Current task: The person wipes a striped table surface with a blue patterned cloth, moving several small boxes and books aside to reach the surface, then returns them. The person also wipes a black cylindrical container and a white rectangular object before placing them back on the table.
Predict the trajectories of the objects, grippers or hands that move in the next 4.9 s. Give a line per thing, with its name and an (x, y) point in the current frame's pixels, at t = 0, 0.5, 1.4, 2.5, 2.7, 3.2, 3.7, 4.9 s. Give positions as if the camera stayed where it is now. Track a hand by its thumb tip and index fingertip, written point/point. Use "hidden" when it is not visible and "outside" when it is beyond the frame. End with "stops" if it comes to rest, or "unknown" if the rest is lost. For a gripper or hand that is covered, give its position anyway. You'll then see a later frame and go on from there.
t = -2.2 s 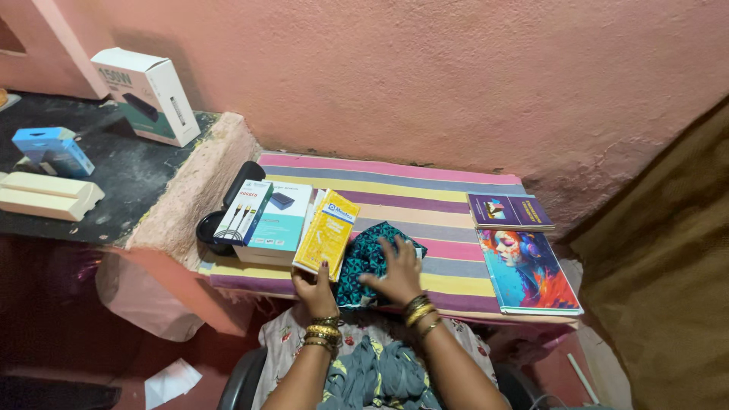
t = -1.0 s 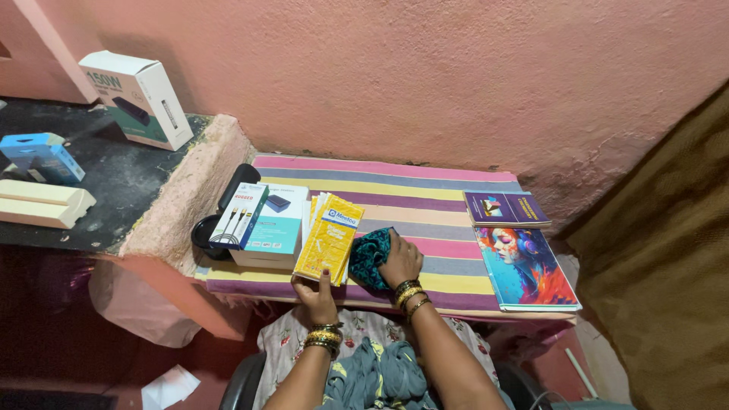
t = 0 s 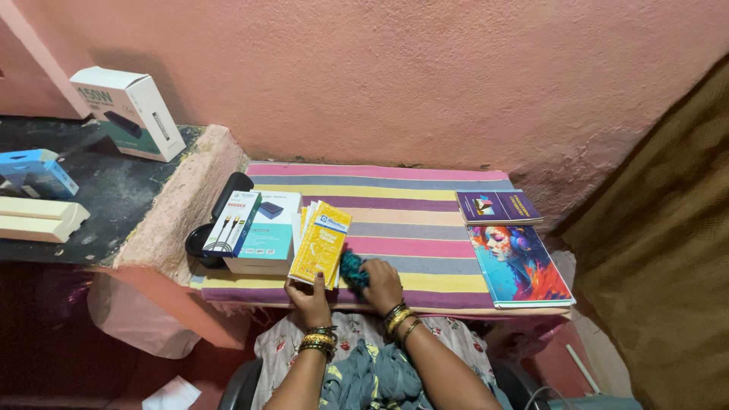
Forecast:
teal patterned cloth: (353, 272) (401, 258) (408, 253) (407, 252) (408, 252) (409, 252) (408, 253) (467, 241)
bunch of yellow packets: (320, 244) (351, 250) (351, 239) (344, 246) stops
small Rugged cable box: (231, 222) (231, 222) (231, 222) (247, 199) (321, 211) (336, 236) stops
white and teal charger box: (265, 231) (265, 231) (265, 231) (265, 231) (265, 231) (265, 231) (268, 220) (406, 258)
left hand: (321, 273)/(297, 272) (340, 269)/(314, 260) (365, 259)/(369, 248) (257, 226)/(223, 212) (317, 239)/(292, 219) (313, 237)/(272, 220) (294, 248)/(240, 218) (403, 299)/(371, 251)
right hand: (368, 282)/(364, 267) (416, 265)/(412, 242) (418, 257)/(423, 241) (415, 249)/(420, 236) (416, 251)/(420, 238) (417, 250)/(421, 238) (415, 250)/(420, 239) (470, 248)/(477, 235)

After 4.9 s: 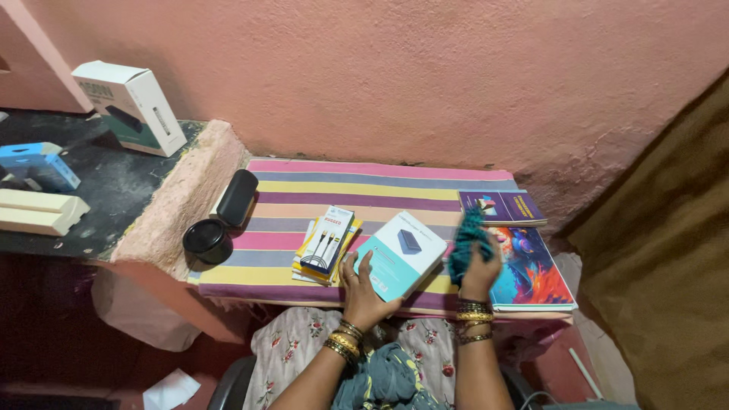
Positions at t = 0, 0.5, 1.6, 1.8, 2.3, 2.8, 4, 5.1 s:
teal patterned cloth: (467, 239) (373, 251) (466, 229) (463, 248) (462, 257) (397, 244) (489, 230) (426, 252)
white and teal charger box: (400, 257) (412, 247) (407, 245) (409, 257) (408, 259) (416, 259) (403, 246) (397, 247)
left hand: (400, 298)/(367, 249) (395, 297)/(349, 250) (400, 298)/(375, 264) (395, 287)/(383, 274) (386, 291)/(345, 250) (388, 295)/(363, 254) (373, 276)/(349, 252) (394, 264)/(380, 244)
right hand: (470, 246)/(477, 233) (373, 265)/(370, 240) (468, 228)/(464, 222) (470, 245)/(467, 236) (473, 254)/(472, 246) (405, 258)/(400, 237) (497, 242)/(503, 217) (445, 259)/(426, 233)

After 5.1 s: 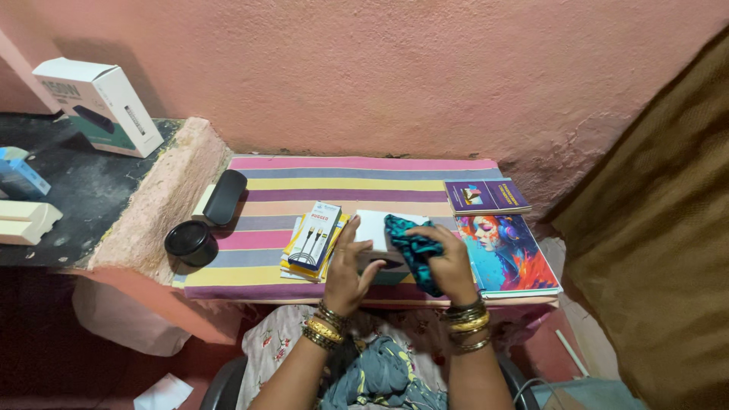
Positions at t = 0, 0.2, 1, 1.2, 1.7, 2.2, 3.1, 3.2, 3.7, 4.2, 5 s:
teal patterned cloth: (415, 248) (458, 233) (409, 236) (437, 244) (430, 239) (424, 236) (417, 253) (408, 251) stops
white and teal charger box: (385, 245) (390, 269) (384, 279) (387, 278) (381, 260) (375, 241) (350, 230) (342, 231) (440, 208) (502, 247) (507, 244)
left hand: (383, 262)/(368, 242) (369, 272)/(357, 270) (345, 276)/(342, 264) (347, 277)/(343, 264) (352, 261)/(341, 250) (331, 238)/(332, 228) (311, 225)/(299, 210) (298, 216)/(292, 207) (317, 236)/(309, 224) (351, 279)/(350, 266) (349, 280)/(348, 268)
right hand: (433, 255)/(414, 230) (467, 242)/(460, 214) (422, 245)/(411, 229) (447, 244)/(443, 229) (438, 243)/(441, 223) (437, 245)/(432, 222) (418, 234)/(434, 214) (421, 228)/(429, 210) (479, 227)/(470, 224) (552, 252)/(545, 261) (481, 256)/(491, 232)

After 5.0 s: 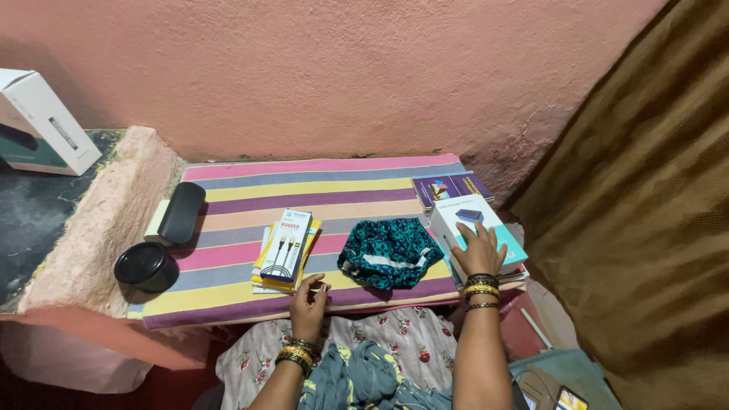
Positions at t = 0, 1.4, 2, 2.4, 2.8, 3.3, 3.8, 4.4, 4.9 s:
teal patterned cloth: (388, 253) (388, 253) (388, 253) (388, 253) (391, 246) (362, 261) (347, 261) (347, 232) (353, 205)
bunch of yellow packets: (279, 261) (276, 255) (263, 238) (265, 245) (248, 251) (260, 254) (256, 252) (258, 246) (242, 216)
small Rugged cable box: (286, 245) (280, 243) (288, 245) (256, 263) (239, 272) (252, 269) (245, 268) (247, 266) (230, 247)
left hand: (325, 289)/(323, 276) (280, 260)/(259, 249) (277, 263)/(259, 245) (264, 265)/(248, 258) (247, 271)/(236, 266) (256, 263)/(247, 264) (243, 262)/(244, 262) (246, 265)/(246, 264) (227, 249)/(229, 247)
right hand: (452, 250)/(459, 225) (297, 263)/(303, 247) (294, 271)/(298, 241) (304, 280)/(312, 235) (390, 240)/(398, 234) (396, 238)/(412, 221) (356, 256)/(370, 240) (340, 249)/(353, 233) (357, 220)/(362, 209)

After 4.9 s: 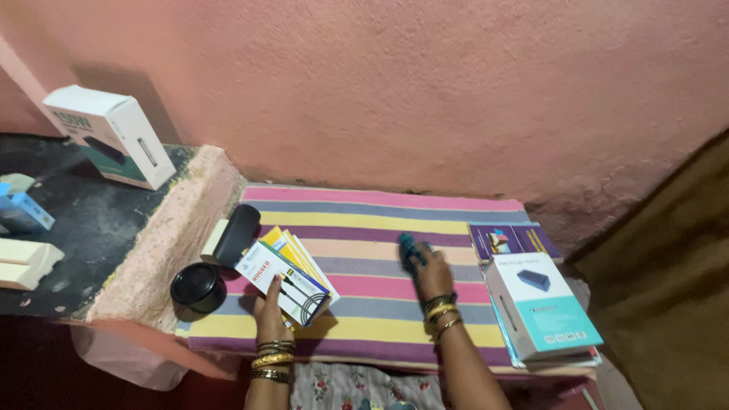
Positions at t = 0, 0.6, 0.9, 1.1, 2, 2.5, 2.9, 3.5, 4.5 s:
teal patterned cloth: (410, 253) (402, 216) (296, 246) (268, 306) (333, 293) (373, 286) (388, 278) (317, 307) (395, 278)
bunch of yellow packets: (298, 260) (267, 326) (249, 328) (232, 327) (267, 309) (348, 289) (348, 279) (324, 271) (319, 266)
small Rugged cable box: (281, 282) (248, 353) (231, 367) (217, 374) (243, 346) (329, 309) (323, 302) (302, 284) (297, 297)
left hand: (276, 277)/(278, 273) (239, 339)/(235, 328) (217, 347)/(213, 339) (194, 351)/(190, 344) (239, 344)/(241, 329) (324, 302)/(334, 294) (327, 298)/(334, 290) (280, 289)/(306, 286) (288, 289)/(297, 281)
right hand: (409, 259)/(414, 248) (399, 223)/(398, 208) (302, 253)/(297, 245) (270, 330)/(254, 317) (295, 353)/(291, 339) (377, 282)/(373, 271) (389, 285)/(392, 259) (326, 333)/(308, 317) (402, 273)/(405, 255)

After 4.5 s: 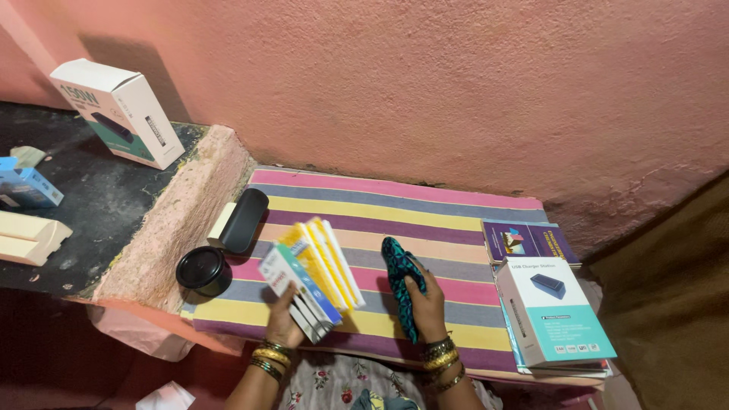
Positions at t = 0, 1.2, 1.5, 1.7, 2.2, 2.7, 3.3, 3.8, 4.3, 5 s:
teal patterned cloth: (401, 279) (304, 245) (312, 327) (305, 343) (358, 335) (358, 335) (358, 335) (358, 335) (358, 335) (344, 326)
bunch of yellow packets: (323, 261) (244, 237) (259, 243) (279, 249) (328, 266) (363, 253) (529, 243) (539, 244) stops
small Rugged cable box: (300, 292) (233, 276) (239, 281) (257, 285) (304, 295) (348, 271) (512, 232) (512, 234) (520, 233) (520, 233)
left hand: (291, 283)/(301, 275) (227, 270)/(238, 258) (235, 271)/(249, 256) (251, 270)/(262, 258) (303, 281)/(308, 274) (315, 289)/(294, 262) (313, 289)/(298, 262) (314, 290)/(300, 265) (309, 287)/(293, 263) (333, 311)/(313, 264)
right hand: (408, 275)/(413, 257) (276, 255)/(277, 246) (267, 356)/(257, 350) (321, 343)/(301, 329) (351, 296)/(364, 268) (357, 292)/(365, 273) (493, 235)/(485, 242) (483, 235)/(467, 237) (480, 233)/(474, 235) (367, 289)/(347, 285)

